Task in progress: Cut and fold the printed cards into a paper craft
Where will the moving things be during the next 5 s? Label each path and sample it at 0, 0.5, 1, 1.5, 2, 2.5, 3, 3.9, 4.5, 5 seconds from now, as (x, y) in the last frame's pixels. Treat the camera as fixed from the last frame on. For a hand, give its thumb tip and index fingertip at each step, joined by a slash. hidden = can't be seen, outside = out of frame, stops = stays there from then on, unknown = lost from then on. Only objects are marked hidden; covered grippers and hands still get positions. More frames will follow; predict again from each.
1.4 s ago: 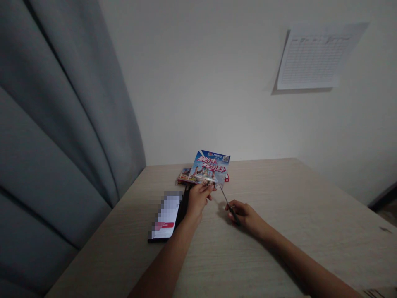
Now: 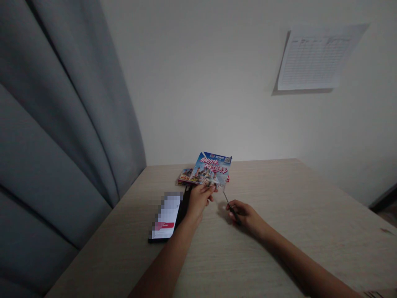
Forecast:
blue printed card: (211, 170) (215, 171) (215, 171) (215, 172) (214, 172) (216, 172) (217, 172) (216, 174) stops
left hand: (217, 186)/(215, 186) (218, 189)/(217, 189) (218, 189)/(217, 189) (219, 187)/(216, 187) (218, 187)/(214, 190) (219, 187)/(215, 191) (220, 188)/(215, 191) (221, 188)/(216, 193) (222, 190)/(217, 194) (223, 189)/(217, 195)

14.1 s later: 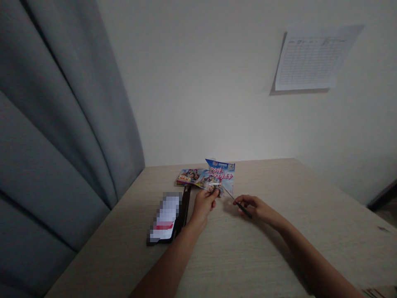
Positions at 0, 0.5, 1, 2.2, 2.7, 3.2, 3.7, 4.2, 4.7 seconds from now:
blue printed card: (218, 177) (219, 184) (227, 198) (225, 199) (227, 204) stops
black-handled scissors: (236, 201) (251, 184) (255, 185) (249, 187) (243, 180) stops
left hand: (221, 190)/(217, 195) (223, 195)/(220, 198) (227, 208)/(223, 207) (223, 209)/(224, 200) (222, 211)/(224, 202) (221, 211)/(223, 201) (219, 210)/(222, 200) (212, 181)/(210, 173) (214, 175)/(209, 167)
right hand: (239, 211)/(235, 207) (253, 193)/(248, 187) (256, 189)/(258, 184) (253, 190)/(251, 191) (244, 185)/(242, 181) (237, 193)/(231, 183) (230, 202)/(224, 191) (230, 198)/(225, 190) (232, 196)/(226, 191)

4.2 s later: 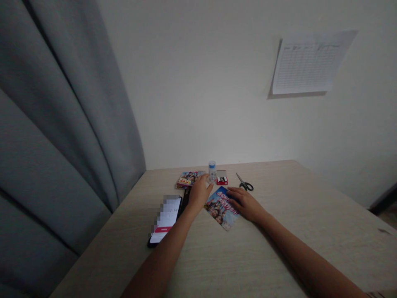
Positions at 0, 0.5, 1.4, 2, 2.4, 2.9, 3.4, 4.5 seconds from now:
glue bottle with blue tip: (212, 173) (212, 172) (221, 183) (226, 190) (227, 190) (227, 194) (230, 191) (235, 182)
clear plastic cap: (212, 165) (212, 164) (221, 175) (225, 180) (219, 183) (215, 190) (213, 188) (217, 189)
left hand: (212, 184)/(210, 175) (214, 178)/(209, 170) (222, 190)/(220, 182) (229, 196)/(227, 188) (221, 193)/(218, 176) (219, 193)/(216, 187) (213, 187)/(209, 185) (219, 195)/(216, 187)
right hand: (230, 201)/(225, 193) (232, 199)/(226, 194) (231, 195)/(229, 189) (228, 201)/(226, 191) (234, 200)/(230, 188) (232, 201)/(228, 191) (235, 197)/(233, 187) (236, 192)/(236, 184)

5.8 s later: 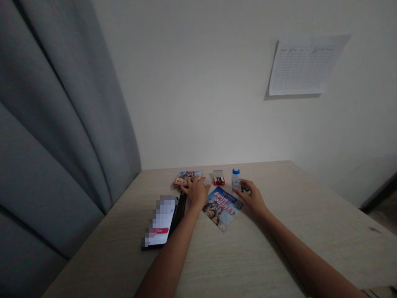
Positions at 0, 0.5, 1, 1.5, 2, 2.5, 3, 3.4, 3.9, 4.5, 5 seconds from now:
left hand: (210, 184)/(207, 180) (211, 188)/(209, 179) (217, 209)/(220, 203) (215, 209)/(218, 200) (217, 214)/(218, 201) (217, 212)/(219, 201) (220, 214)/(221, 202) stops
right hand: (235, 189)/(236, 182) (235, 190)/(236, 182) (237, 188)/(241, 177) (238, 188)/(237, 176) (243, 192)/(238, 176) (236, 189)/(237, 179) (234, 188)/(235, 191) (230, 194)/(234, 197) stops

